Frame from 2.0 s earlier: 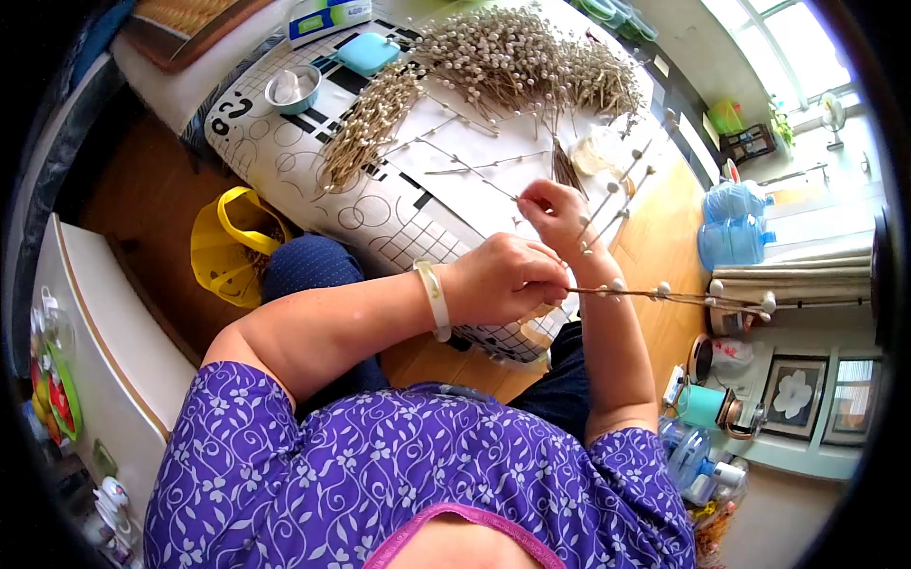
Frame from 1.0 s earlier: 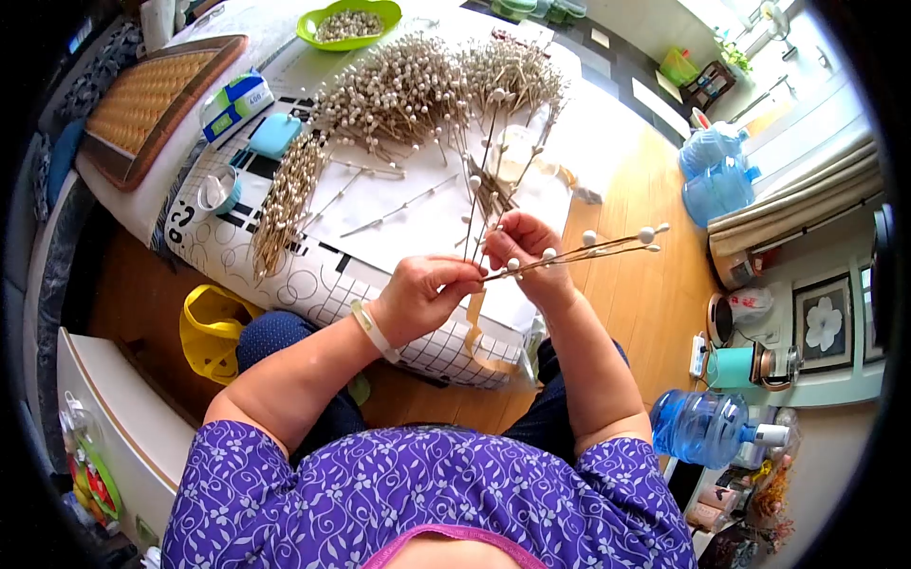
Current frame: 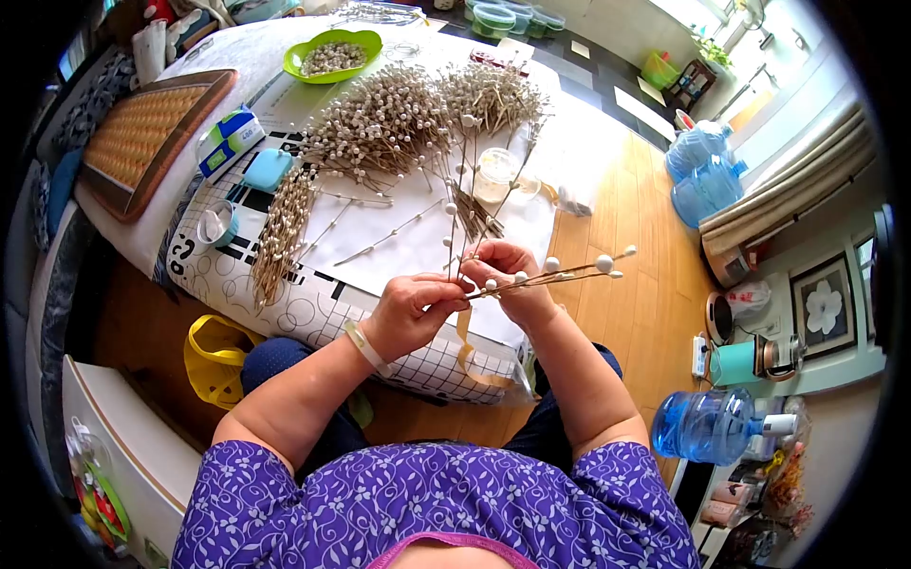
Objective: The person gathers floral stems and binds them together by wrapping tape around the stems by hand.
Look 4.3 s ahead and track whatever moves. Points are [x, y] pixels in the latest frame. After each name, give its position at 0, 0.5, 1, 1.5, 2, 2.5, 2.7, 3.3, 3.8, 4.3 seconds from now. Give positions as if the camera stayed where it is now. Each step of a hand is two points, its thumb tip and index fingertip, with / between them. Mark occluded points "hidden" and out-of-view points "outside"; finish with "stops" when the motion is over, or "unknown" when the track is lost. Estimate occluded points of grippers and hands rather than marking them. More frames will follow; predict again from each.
bunch of white-budded stems: [544, 279] [547, 274] [547, 275] [548, 271] [551, 280] [548, 273] [544, 267] [476, 223] [479, 224] [488, 223]
pair of white-budded stems: [467, 211] [479, 219] [488, 218] [498, 215] [509, 224] [508, 233] [527, 230] [509, 234] [500, 232] hidden
left hand: [461, 303]/[468, 296] [464, 312]/[472, 306] [466, 318]/[469, 318] [472, 317]/[473, 319] [473, 322]/[473, 321] [467, 315]/[472, 315] [468, 314]/[476, 310] [457, 278]/[462, 283] [458, 280]/[463, 289] [461, 287]/[463, 289]
right hand: [469, 264]/[469, 260] [473, 269]/[467, 262] [473, 268]/[463, 253] [474, 265]/[476, 270] [482, 260]/[475, 253] [491, 251]/[491, 251] [519, 233]/[519, 234] [493, 243]/[493, 247] [480, 248]/[483, 256] [484, 247]/[482, 255]

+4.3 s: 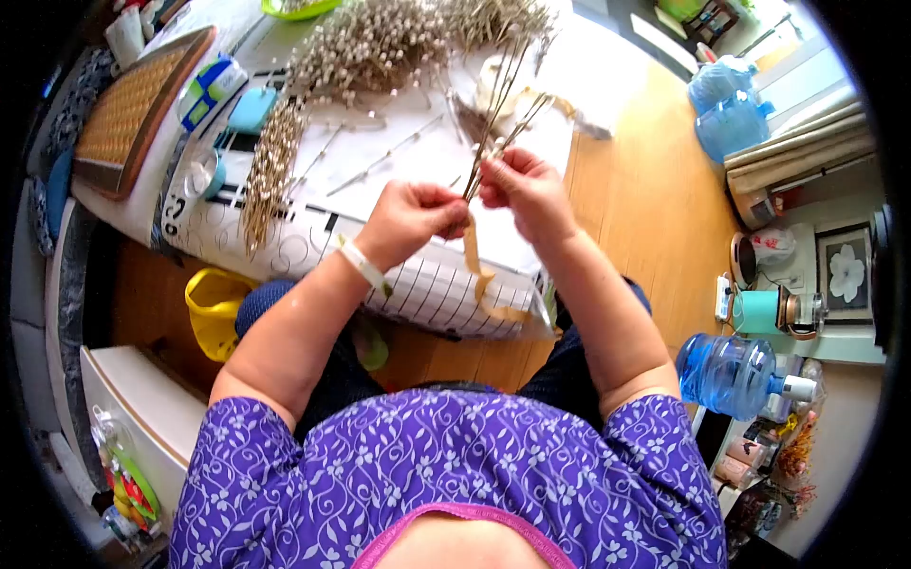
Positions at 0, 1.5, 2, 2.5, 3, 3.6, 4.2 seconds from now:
bunch of white-budded stems: [492, 131] [492, 127] [468, 109] [503, 132] [500, 132] [503, 127] [506, 121]
tan floral tape strip: [477, 270] [480, 264] [491, 250] [479, 264] [478, 261] [480, 254] [483, 251]
left hand: [465, 206]/[467, 209] [453, 190]/[458, 195] [438, 173]/[442, 175] [456, 191]/[461, 195] [451, 196]/[459, 196] [447, 184]/[451, 195] [447, 183]/[453, 189]
right hand: [490, 159]/[489, 168] [484, 155]/[484, 152] [456, 199]/[457, 197] [473, 161]/[468, 165] [474, 154]/[477, 164] [477, 149]/[473, 161] [480, 144]/[474, 155]

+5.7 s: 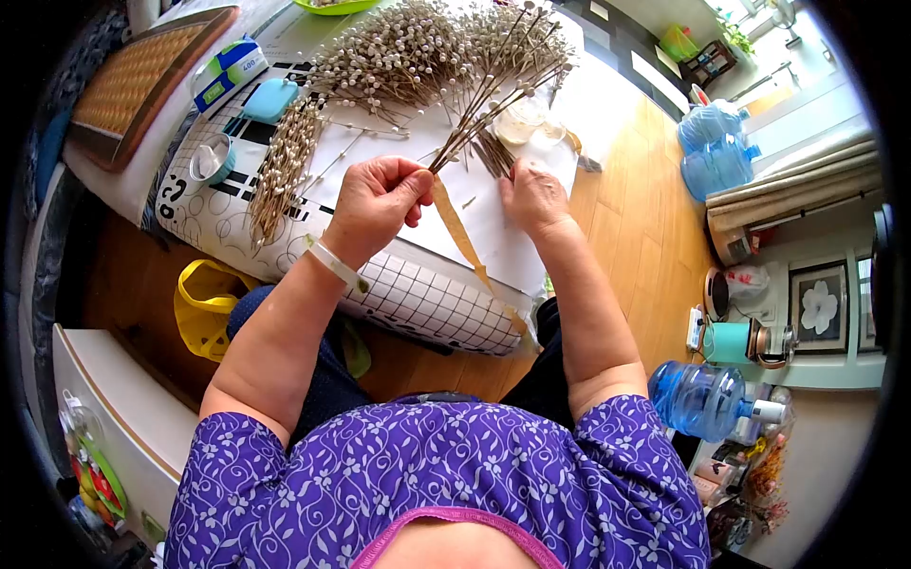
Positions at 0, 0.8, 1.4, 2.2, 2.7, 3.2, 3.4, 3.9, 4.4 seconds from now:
bunch of white-budded stems: [475, 122] [471, 113] [466, 106] [455, 109] [473, 120] [485, 136] [494, 142] stops
tan floral tape strip: [473, 256] [465, 248] [459, 241] [459, 245] [469, 243] [467, 252] stops
right hand: [509, 179]/[518, 178] [526, 167]/[523, 159] [534, 107]/[532, 108] [579, 123]/[580, 125] [509, 181]/[506, 180] [521, 159]/[519, 161] [518, 153]/[517, 153] [515, 157]/[511, 158] [519, 166]/[511, 159]

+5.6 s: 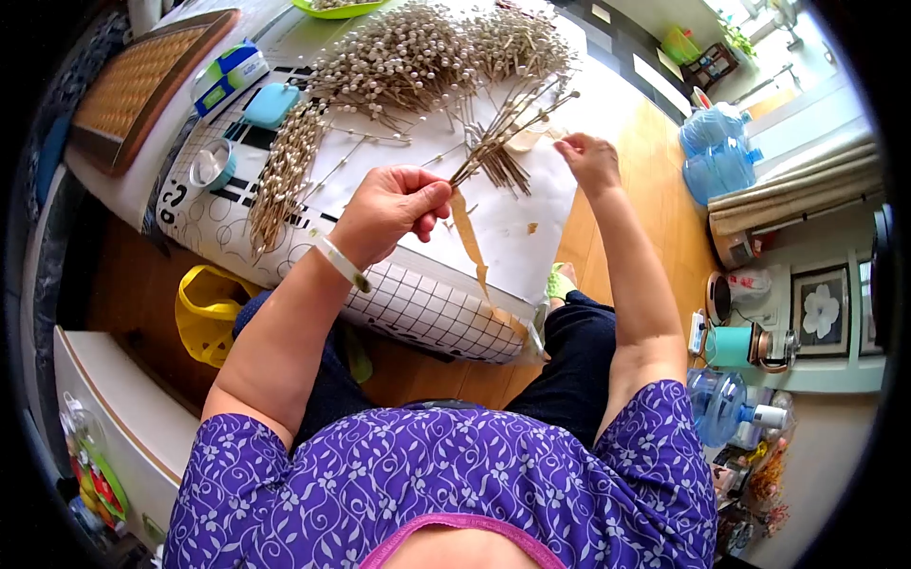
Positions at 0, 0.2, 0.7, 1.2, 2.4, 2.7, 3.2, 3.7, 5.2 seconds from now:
bunch of white-budded stems: [498, 134] [497, 142] [514, 149] [521, 157] [545, 187] [542, 186] [543, 184] [540, 179] [529, 151]
tan floral tape strip: [477, 259] [475, 266] [479, 269] [484, 275] [478, 276] [477, 277] [479, 274] [478, 276] [490, 277]
left hand: [445, 186]/[451, 192] [447, 189]/[452, 198] [462, 201]/[468, 204] [464, 209]/[469, 201] [451, 213]/[456, 209] [451, 210]/[455, 206] [441, 191]/[443, 183] [447, 205]/[445, 203] [462, 198]/[460, 197]
right hand: [559, 144]/[564, 144] [532, 164]/[525, 158] [495, 168]/[486, 170] [493, 172]/[489, 172] [483, 204]/[482, 201] [482, 200]/[481, 202] [487, 195]/[488, 197] [478, 197]/[477, 193] [481, 182]/[475, 190]

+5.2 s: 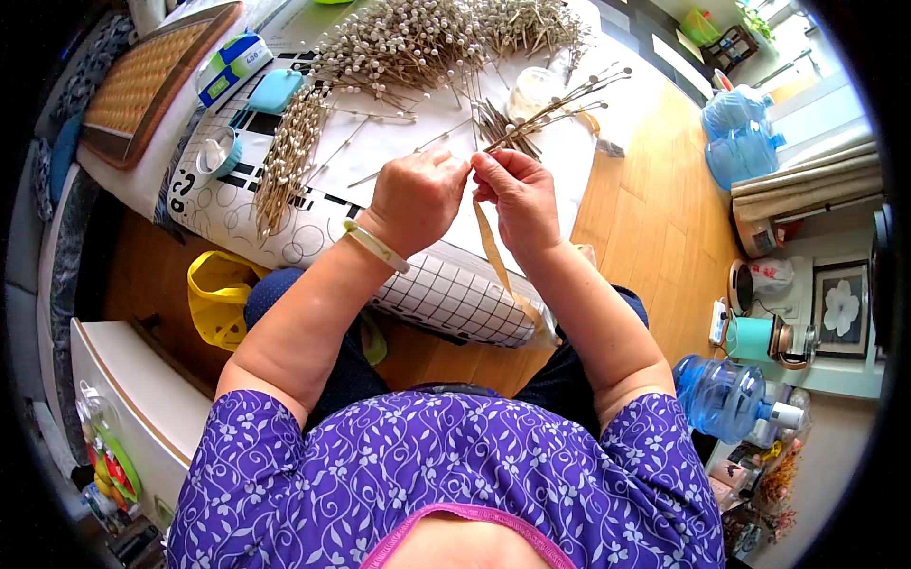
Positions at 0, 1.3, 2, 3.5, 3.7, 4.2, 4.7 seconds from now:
bunch of white-budded stems: [532, 122] [525, 121] [518, 125] [492, 131] [478, 113] [469, 122] [464, 118]
tan floral tape strip: [494, 256] [501, 261] [505, 265] [512, 260] stops
left hand: [462, 173]/[461, 172] [473, 178]/[474, 180] [473, 174]/[470, 185] [475, 188]/[474, 195] [477, 189]/[479, 192] [468, 175]/[469, 177] [477, 173]/[476, 175]
right hand: [483, 157]/[477, 165] [483, 163]/[481, 171] [482, 169]/[478, 172] [476, 174]/[476, 177] [476, 179]/[477, 181] [468, 192]/[473, 191] [466, 186]/[472, 188]

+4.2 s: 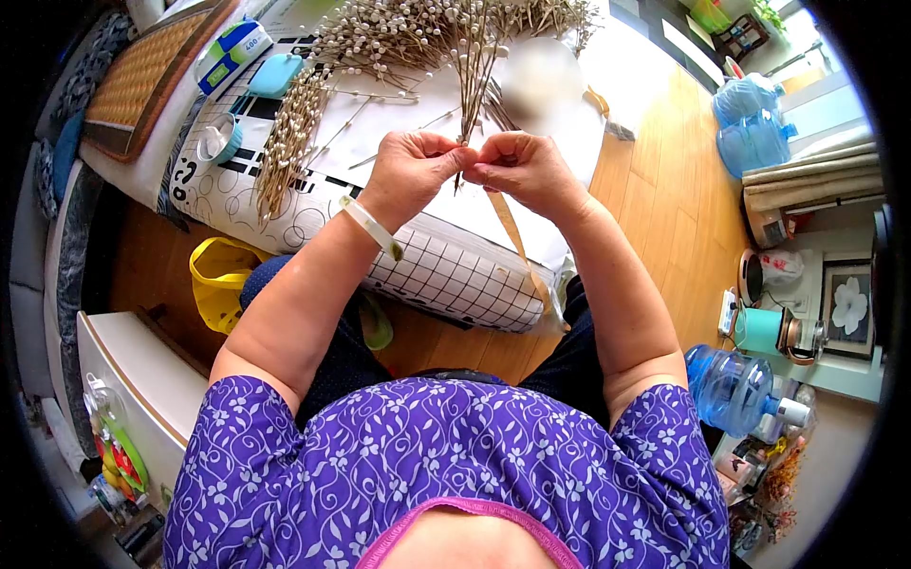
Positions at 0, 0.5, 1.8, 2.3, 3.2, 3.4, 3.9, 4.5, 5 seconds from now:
bunch of white-budded stems: [471, 100] [466, 95] [466, 85] [468, 84] [461, 87] [456, 83] [460, 90] [466, 87] [475, 89]

